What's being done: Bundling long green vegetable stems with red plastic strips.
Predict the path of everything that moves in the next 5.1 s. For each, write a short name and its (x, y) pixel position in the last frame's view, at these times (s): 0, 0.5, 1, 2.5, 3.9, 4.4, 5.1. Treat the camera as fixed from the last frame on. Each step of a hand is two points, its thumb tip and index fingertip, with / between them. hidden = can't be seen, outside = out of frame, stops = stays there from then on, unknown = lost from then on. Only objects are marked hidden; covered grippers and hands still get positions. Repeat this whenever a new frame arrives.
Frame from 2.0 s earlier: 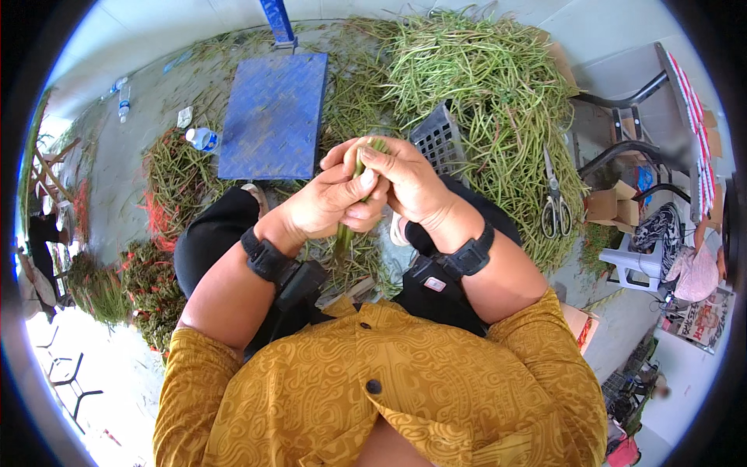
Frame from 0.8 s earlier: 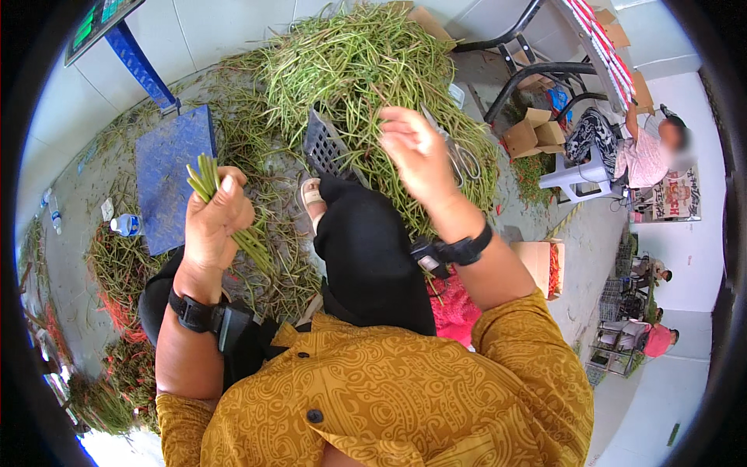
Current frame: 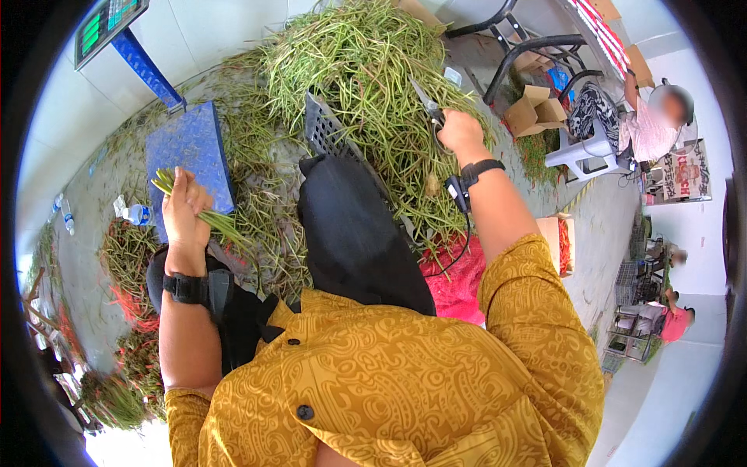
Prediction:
metal scissors: (432, 110) (498, 166) (489, 275) hidden (461, 299) stops
left hand: (176, 168)/(189, 176) (178, 165)/(188, 175) (185, 163)/(195, 172) (192, 165)/(201, 174) stops
right hand: (446, 128)/(448, 121) (497, 184)/(502, 164) (484, 279)/(493, 282) (442, 224)/(454, 214) (435, 213)/(418, 183) (420, 207)/(413, 203) (427, 201)/(415, 194)

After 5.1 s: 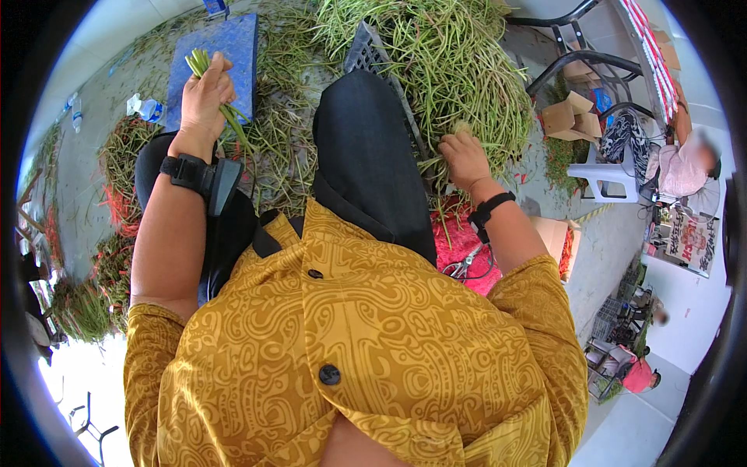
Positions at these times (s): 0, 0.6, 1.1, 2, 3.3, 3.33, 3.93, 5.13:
aligned bundle of green stems: (218, 96) (221, 94) (223, 92) (229, 89) (216, 40) (217, 39) (198, 42) (264, 67)
loose handful of tangled green stems: (458, 142) (497, 109) (540, 89) (592, 50) (311, 12) (312, 11) (384, 9) (324, 15)
right hand: (452, 157)/(442, 147) (496, 104)/(492, 102) (550, 75)/(550, 74) (612, 30)/(612, 35) outside outside outside (297, 9)/(296, 11)

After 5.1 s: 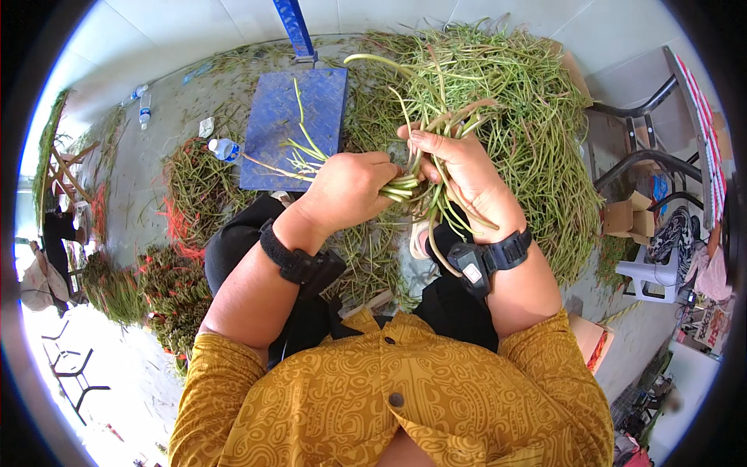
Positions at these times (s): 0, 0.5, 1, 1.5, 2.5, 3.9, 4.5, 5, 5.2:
aligned bundle of green stems: (368, 182) (358, 167) (363, 169) (342, 156) (318, 141) (379, 160) (313, 149) (363, 142) (350, 139)
loose handful of tangled green stems: (444, 152) (435, 145) (425, 153) (436, 148) (402, 171) (430, 148) (434, 150) (415, 151) (421, 150)
left hand: (386, 192)/(393, 174) (373, 131)/(388, 126) (375, 131)/(392, 131) (355, 119)/(369, 126) (313, 97)/(337, 100) (415, 163)/(417, 148) (321, 105)/(324, 117) (400, 148)/(396, 137) (391, 137)/(387, 131)
right hand: (417, 138)/(412, 133) (410, 145)/(408, 135) (397, 162)/(397, 153) (418, 143)/(410, 144) (390, 181)/(385, 170) (404, 141)/(406, 142) (406, 143)/(407, 142) (385, 160)/(380, 140) (388, 157)/(385, 143)

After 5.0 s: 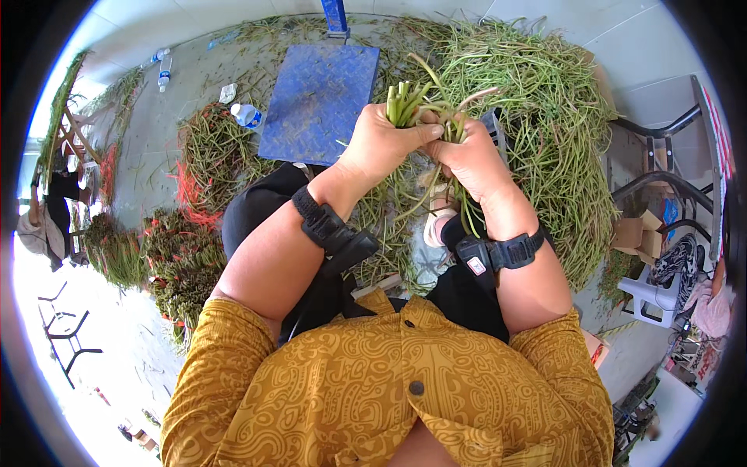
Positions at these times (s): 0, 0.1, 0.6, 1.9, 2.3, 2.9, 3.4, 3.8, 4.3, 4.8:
aligned bundle of green stems: (402, 119) (389, 114) (383, 118) (362, 120) (368, 132) (377, 142) (379, 132) (385, 127) (390, 125) (392, 133)
loose handful of tangled green stems: (453, 134) (459, 134) (467, 133) (465, 127) (514, 127) (503, 135) (494, 126) (469, 133) (452, 128) (428, 139)
left hand: (438, 130)/(435, 118) (431, 117)/(426, 111) (413, 96)/(415, 91) (395, 92)/(396, 96) (401, 146)/(382, 143) (410, 154)/(401, 145) (411, 110)/(417, 118) (425, 112)/(425, 114) (437, 124)/(436, 114) (423, 114)/(422, 113)
right hand: (423, 139)/(418, 119) (427, 137)/(423, 122) (438, 125)/(438, 130) (438, 125)/(436, 126) (504, 95)/(501, 99) (522, 91)/(508, 92) (484, 107)/(468, 109) (444, 126)/(436, 127) (428, 131)/(433, 126) (422, 148)/(430, 137)

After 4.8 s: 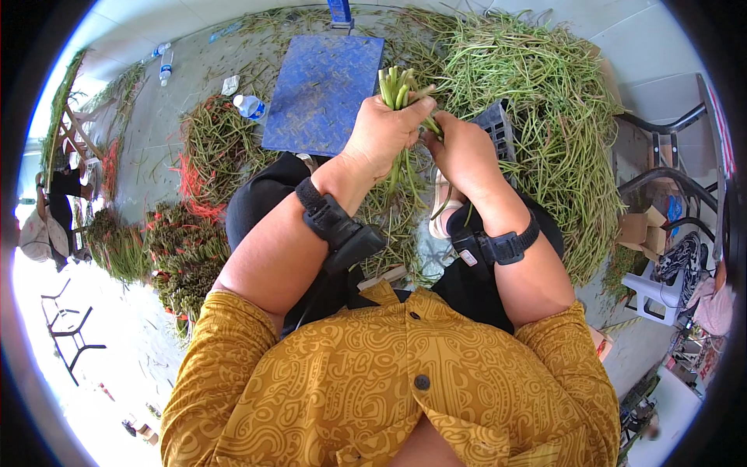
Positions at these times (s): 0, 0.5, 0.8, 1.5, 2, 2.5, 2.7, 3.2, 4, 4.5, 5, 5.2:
aligned bundle of green stems: (399, 123) (337, 90) (331, 98) (421, 131) (396, 112) (349, 99) (373, 106) (398, 112) (360, 96) (390, 105) (364, 99) (307, 80)
loose handful of tangled green stems: (435, 128) (455, 121) (481, 119) (474, 135) (463, 129) (491, 125) (480, 124) (442, 122) (472, 115) (430, 131) (449, 129) (470, 118)
left hand: (431, 104)/(430, 103) (328, 46)/(343, 52) (312, 47)/(322, 57) (455, 156)/(462, 137) (412, 84)/(418, 96) (362, 60)/(371, 71) (407, 88)/(403, 88) (435, 104)/(432, 111) (380, 64)/(381, 72) (425, 90)/(420, 81) (360, 52)/(365, 69) (307, 40)/(311, 55)
right hand: (429, 138)/(437, 127) (442, 130)/(447, 120) (454, 114)/(452, 112) (470, 93)/(470, 99) (436, 114)/(438, 122) (473, 101)/(472, 102) (456, 110)/(456, 103) (425, 131)/(426, 104) (450, 121)/(446, 112) (428, 142)/(428, 125) (439, 135)/(439, 121) (450, 128)/(452, 115)

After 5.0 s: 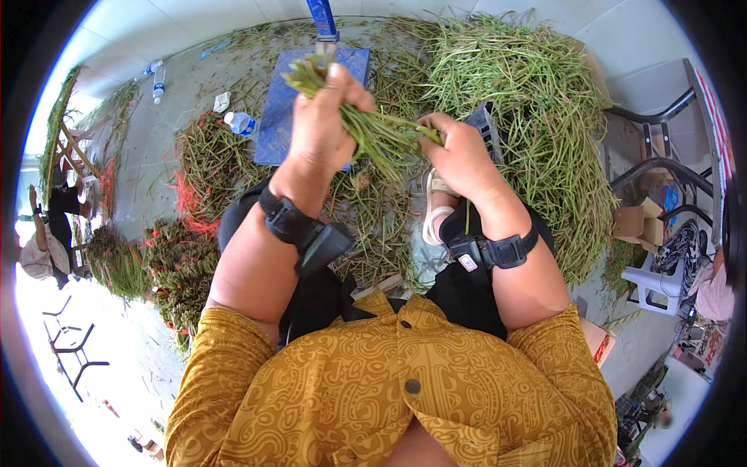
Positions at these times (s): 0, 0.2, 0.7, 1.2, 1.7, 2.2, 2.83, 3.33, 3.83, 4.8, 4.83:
aligned bundle of green stems: (344, 111) (289, 97) (355, 122) (417, 139) (416, 140) (419, 140) (358, 131) (424, 174) (382, 126) (344, 116) (345, 117)
loose handful of tangled green stems: (432, 135) (452, 123) (473, 137) (460, 127) (454, 120) (449, 116) (475, 133) (464, 136) (452, 135) (480, 115) (481, 116)
left hand: (338, 66)/(344, 82) (287, 57)/(291, 72) (387, 103)/(376, 97) (452, 150)/(443, 130) (445, 146)/(435, 156) (439, 151)/(435, 159) (382, 95)/(384, 101) (447, 186)/(458, 162) (402, 100)/(409, 105) (334, 73)/(349, 84) (334, 73)/(350, 84)
right hand: (422, 142)/(421, 128) (432, 134)/(434, 121) (474, 101)/(458, 91) (460, 99)/(460, 92) (450, 95)/(447, 76) (429, 106)/(439, 90) (484, 89)/(463, 96) (471, 98)/(460, 104) (459, 100)/(450, 110) (468, 98)/(465, 102) (467, 99)/(466, 101)

